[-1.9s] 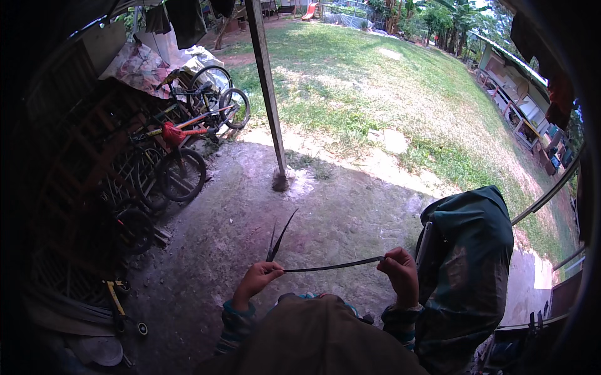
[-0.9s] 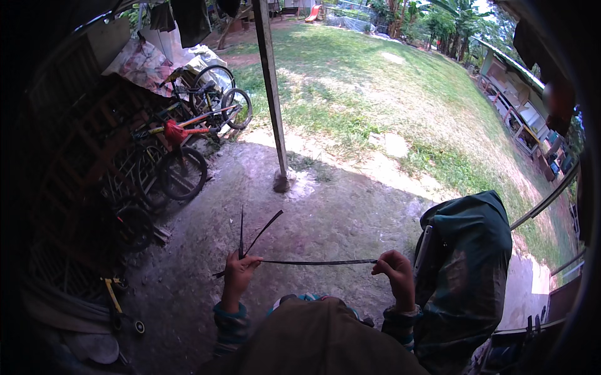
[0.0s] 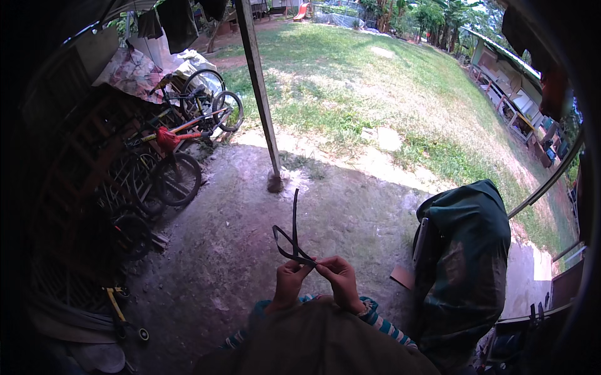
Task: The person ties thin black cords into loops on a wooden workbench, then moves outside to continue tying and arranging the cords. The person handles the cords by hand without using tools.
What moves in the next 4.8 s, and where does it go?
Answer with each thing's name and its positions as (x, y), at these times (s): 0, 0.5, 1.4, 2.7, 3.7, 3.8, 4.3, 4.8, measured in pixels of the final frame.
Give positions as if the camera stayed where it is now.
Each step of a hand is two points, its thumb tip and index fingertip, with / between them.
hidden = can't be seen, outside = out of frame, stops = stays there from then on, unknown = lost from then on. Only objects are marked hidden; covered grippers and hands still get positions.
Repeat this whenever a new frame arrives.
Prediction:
thin black cord: (279, 239) (277, 240) (295, 257) (278, 249) (288, 246) (287, 246) (308, 248) (344, 264)
bunch of black cords: (296, 247) (297, 249) (280, 261) (302, 260) (299, 257) (299, 256) (314, 254) (346, 254)
left hand: (312, 264)/(313, 258) (312, 265)/(313, 264) (284, 267)/(286, 249) (312, 269)/(311, 267) (312, 272)/(308, 268) (312, 273)/(308, 269) (323, 279)/(316, 274) (346, 276)/(337, 276)
right hand: (320, 267)/(320, 264) (319, 268)/(319, 264) (320, 279)/(319, 277) (321, 273)/(322, 267) (320, 278)/(316, 272) (319, 280)/(316, 272) (328, 277)/(324, 276) (354, 278)/(352, 274)

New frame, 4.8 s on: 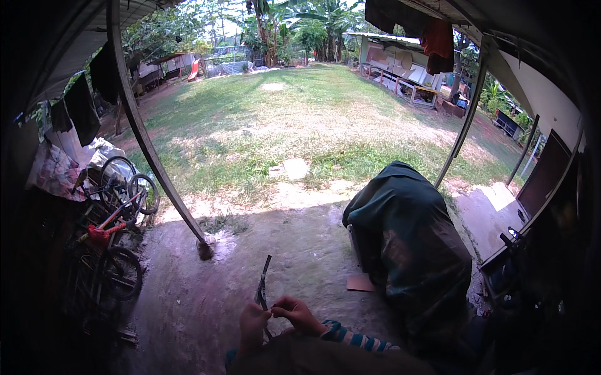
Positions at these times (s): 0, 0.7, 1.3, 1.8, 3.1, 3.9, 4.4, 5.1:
thin black cord: (262, 302) (268, 299) (217, 298) (201, 284) (188, 177) (202, 151) (208, 138) (207, 137)
bunch of black cords: (260, 292) (249, 304) (191, 295) (193, 272) (186, 170) (196, 143) (208, 128) (208, 128)
left hand: (269, 311)/(262, 314) (246, 319)/(240, 315) (203, 315)/(199, 311) (202, 290)/(198, 286) (189, 179)/(188, 175) (199, 149)/(198, 146) (208, 134)/(208, 132) (208, 133)/(209, 130)
right hand: (276, 311)/(273, 307) (252, 328)/(245, 322) (206, 316)/(205, 312) (203, 282)/(204, 281) (192, 179)/(192, 177) (200, 149)/(201, 150) (210, 133)/(210, 134) (210, 132)/(210, 132)

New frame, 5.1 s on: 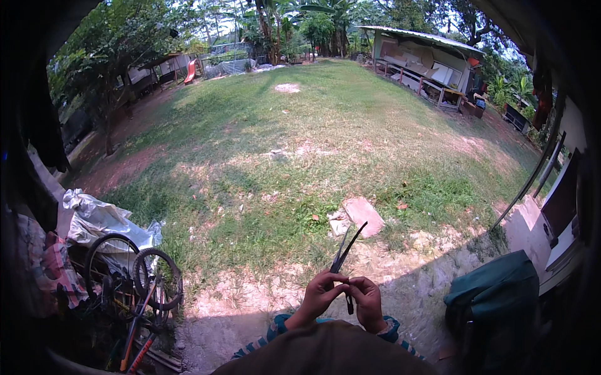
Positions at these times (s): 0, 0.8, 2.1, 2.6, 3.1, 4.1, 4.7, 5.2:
thin black cord: (349, 302) (365, 322) (370, 337) (364, 325) (372, 332) (373, 314) (372, 306) (361, 305)
bunch of black cords: (335, 268) (354, 287) (364, 305) (367, 305) (359, 294) (365, 293) (359, 286) (345, 281)
left hand: (346, 287)/(346, 279) (358, 302)/(360, 301) (359, 322)/(358, 323) (361, 323)/(360, 325) (358, 314)/(355, 315) (370, 324)/(372, 305) (360, 309)/(366, 297) (353, 299)/(353, 297)
right hand: (350, 286)/(349, 282) (362, 308)/(367, 303) (364, 321)/(367, 314) (368, 320)/(373, 312) (366, 317)/(368, 309) (376, 309)/(381, 308) (390, 306)/(394, 299) (380, 314)/(375, 306)

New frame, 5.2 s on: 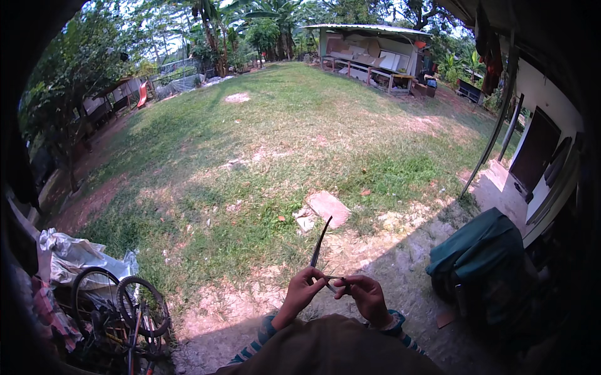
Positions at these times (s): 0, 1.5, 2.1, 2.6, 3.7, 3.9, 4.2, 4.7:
thin black cord: (332, 283) (346, 274) (320, 288) (335, 274) (315, 290) (323, 289) (333, 278) (345, 279)
bunch of black cords: (313, 264) (324, 270) (302, 261) (321, 266) (286, 258) (295, 259) (311, 264) (330, 271)
left hand: (325, 280)/(324, 278) (332, 288)/(326, 284) (315, 273)/(313, 270) (326, 279)/(328, 280) (311, 270)/(307, 267) (316, 274)/(313, 270) (322, 284)/(324, 280) (336, 296)/(331, 292)
right hand: (352, 287)/(345, 280) (358, 268)/(378, 244) (331, 308)/(325, 303) (340, 285)/(346, 281) (329, 310)/(321, 304) (333, 309)/(330, 302) (342, 283)/(346, 281) (354, 267)/(356, 263)

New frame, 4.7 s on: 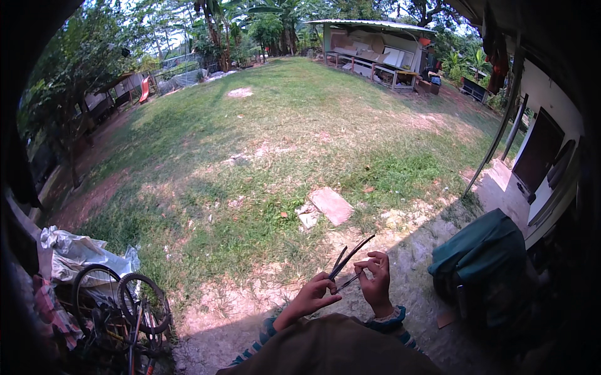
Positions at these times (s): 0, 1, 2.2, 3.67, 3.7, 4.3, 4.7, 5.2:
thin black cord: (348, 281) (329, 286) (318, 290) (313, 292) (314, 293) (360, 284) (349, 281) (314, 288)
bunch of black cords: (333, 273) (305, 261) (297, 260) (293, 261) (294, 263) (349, 283) (332, 274) (293, 258)
left hand: (339, 299)/(334, 294) (325, 279)/(321, 276) (317, 273)/(314, 271) (313, 273)/(309, 272) (313, 275)/(310, 273) (350, 305)/(350, 298) (342, 298)/(338, 292) (314, 272)/(309, 272)
right hand: (358, 269)/(360, 266) (334, 299)/(338, 293) (324, 312)/(321, 305) (321, 310)/(317, 304) (322, 311)/(318, 305) (364, 269)/(368, 270) (359, 270)/(360, 266) (321, 309)/(317, 303)

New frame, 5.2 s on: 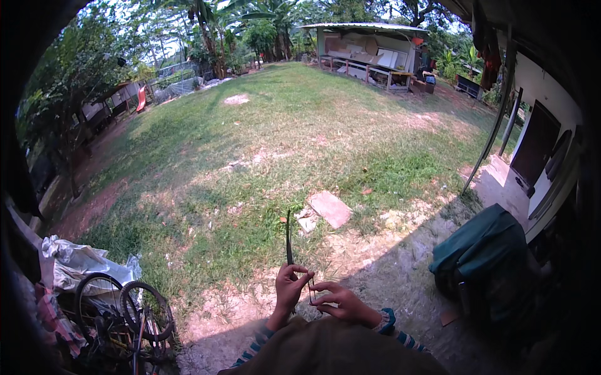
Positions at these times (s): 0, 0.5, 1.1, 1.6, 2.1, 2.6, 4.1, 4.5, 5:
thin black cord: (312, 290) (323, 290) (350, 282) (327, 287) (329, 293) (340, 283) (310, 280) (318, 280) (306, 283)
bunch of black cords: (290, 261) (303, 263) (336, 277) (298, 263) (306, 266) (326, 273) (283, 260) (299, 265) (308, 265)
left hand: (311, 274)/(307, 274) (320, 277)/(318, 276) (345, 300)/(343, 295) (320, 277)/(315, 277) (324, 280)/(322, 278) (336, 294)/(336, 292) (299, 265)/(298, 265) (301, 270)/(313, 258) (307, 280)/(324, 267)
right hand: (319, 310)/(315, 304) (325, 303)/(328, 298) (353, 269)/(354, 265) (339, 300)/(338, 297) (335, 307)/(334, 303) (347, 284)/(353, 284) (322, 296)/(324, 298) (327, 294)/(325, 295) (322, 305)/(322, 303)

